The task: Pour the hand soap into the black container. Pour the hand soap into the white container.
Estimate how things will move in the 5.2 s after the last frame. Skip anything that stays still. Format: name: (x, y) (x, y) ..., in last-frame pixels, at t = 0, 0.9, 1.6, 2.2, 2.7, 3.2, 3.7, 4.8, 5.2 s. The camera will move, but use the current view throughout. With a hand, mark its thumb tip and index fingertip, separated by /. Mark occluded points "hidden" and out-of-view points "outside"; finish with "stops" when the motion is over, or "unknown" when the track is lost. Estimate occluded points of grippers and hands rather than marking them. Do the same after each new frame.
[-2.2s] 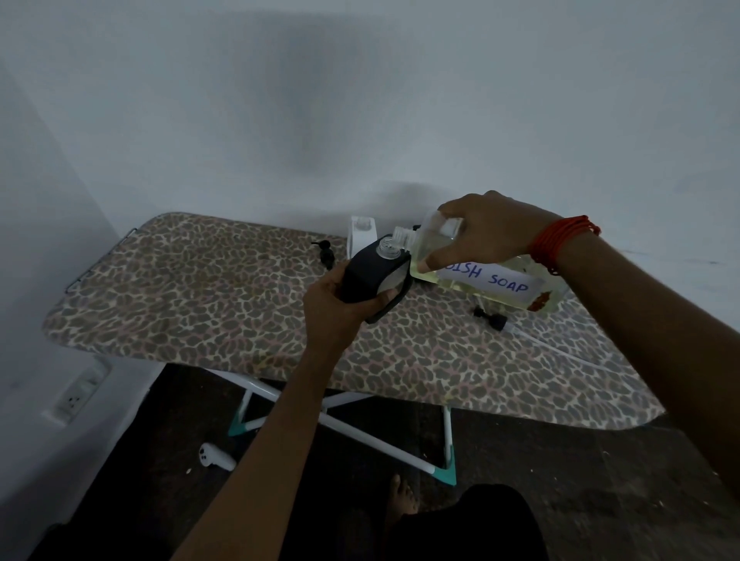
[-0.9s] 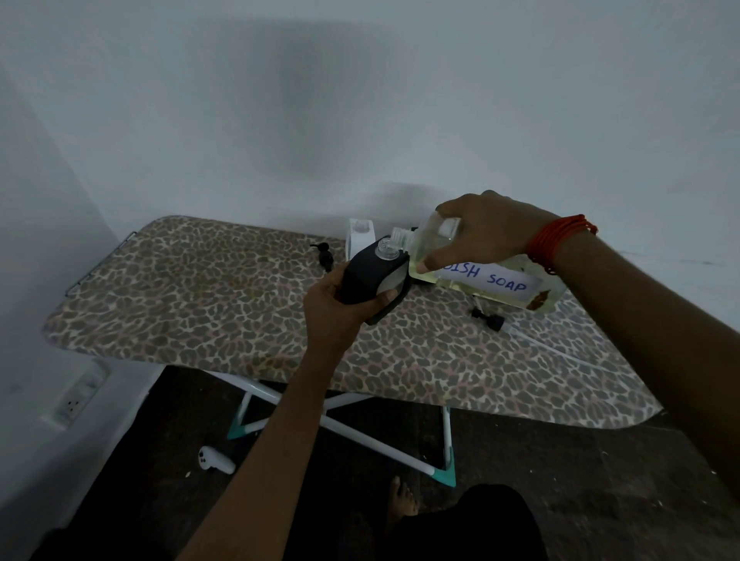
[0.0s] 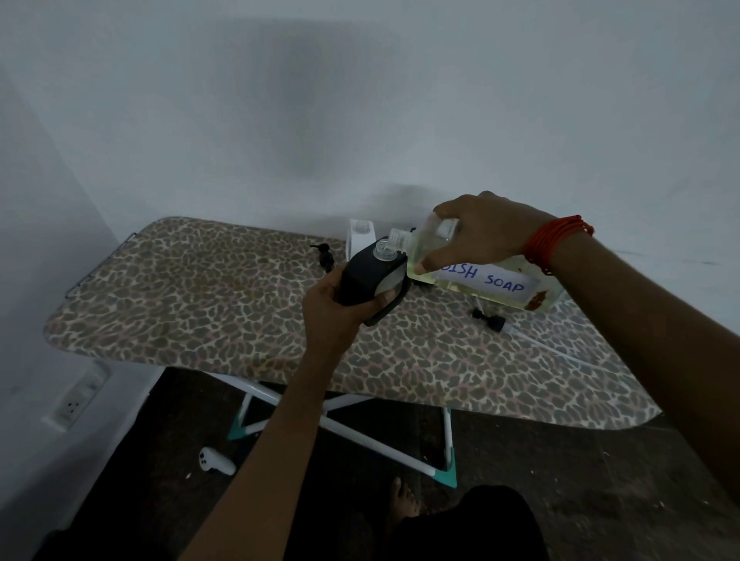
clear bottle labeled DISH SOAP: (483, 265) (481, 268) (466, 274) (517, 220) (554, 215) (530, 221) (452, 286) (437, 300) (438, 299)
black square soap dispenser: (373, 280) (372, 278) (369, 261) (389, 237) (419, 222) (403, 231) (356, 298) (321, 302) (280, 238)
left hand: (383, 295)/(362, 265) (379, 293)/(360, 258) (375, 273)/(358, 240) (371, 239)/(371, 200) (397, 223)/(402, 172) (383, 239)/(386, 189) (347, 302)/(347, 271) (308, 313)/(296, 286) (284, 251)/(262, 249)
right hand: (412, 264)/(424, 232) (417, 261)/(427, 224) (423, 241)/(427, 231) (537, 148)/(503, 143) (591, 125)/(537, 120) (540, 165)/(524, 139) (443, 270)/(450, 248) (436, 301)/(441, 270) (435, 300)/(440, 269)

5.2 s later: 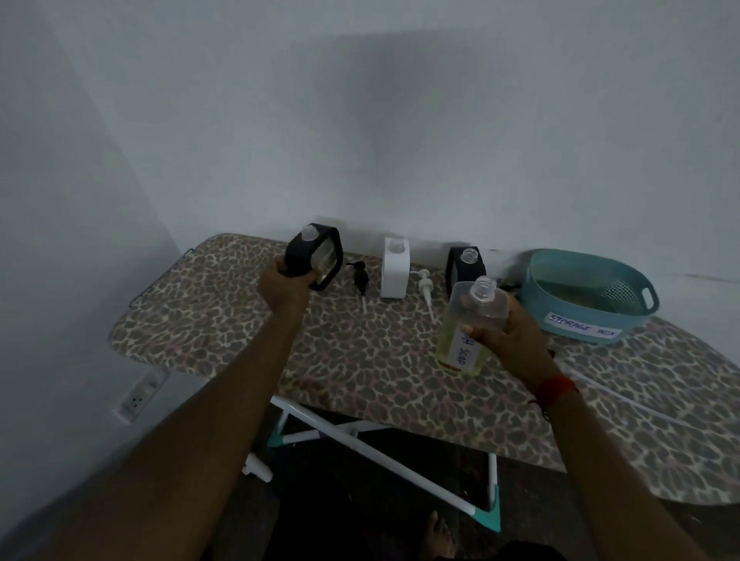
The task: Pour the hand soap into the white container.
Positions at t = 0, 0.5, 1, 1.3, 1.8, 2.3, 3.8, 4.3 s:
clear bottle labeled DISH SOAP: (472, 329) (472, 327) (473, 329) (473, 328) (473, 329) (503, 315) (536, 328) (544, 329)
white square soap dispenser: (395, 267) (395, 267) (395, 267) (397, 260) (394, 256) (375, 309) (395, 345) (398, 336)
left hand: (317, 271)/(297, 267) (330, 276)/(300, 274) (377, 290)/(344, 290) (425, 274)/(381, 262) (387, 270)/(373, 256) (365, 318)/(360, 296) (390, 336)/(396, 295) (392, 328)/(398, 291)
right hand: (467, 329)/(476, 294) (465, 331)/(477, 294) (468, 328)/(478, 290) (465, 327)/(479, 291) (467, 328)/(479, 292) (493, 287)/(505, 266) (467, 329)/(461, 278) (476, 336)/(462, 280)

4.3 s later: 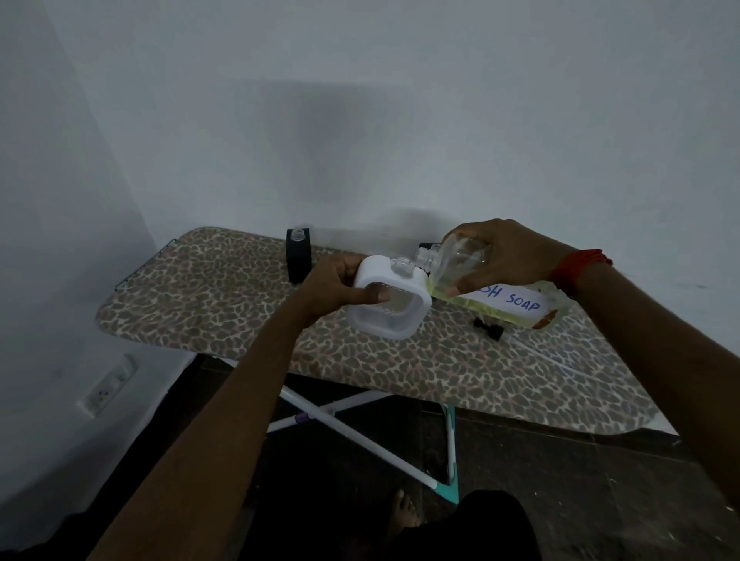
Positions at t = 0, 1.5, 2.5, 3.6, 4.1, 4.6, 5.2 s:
clear bottle labeled DISH SOAP: (497, 285) (506, 275) (511, 273) stops
right hand: (451, 290)/(439, 253) (454, 284)/(443, 244) (459, 286)/(448, 246) (459, 283)/(447, 241) stops

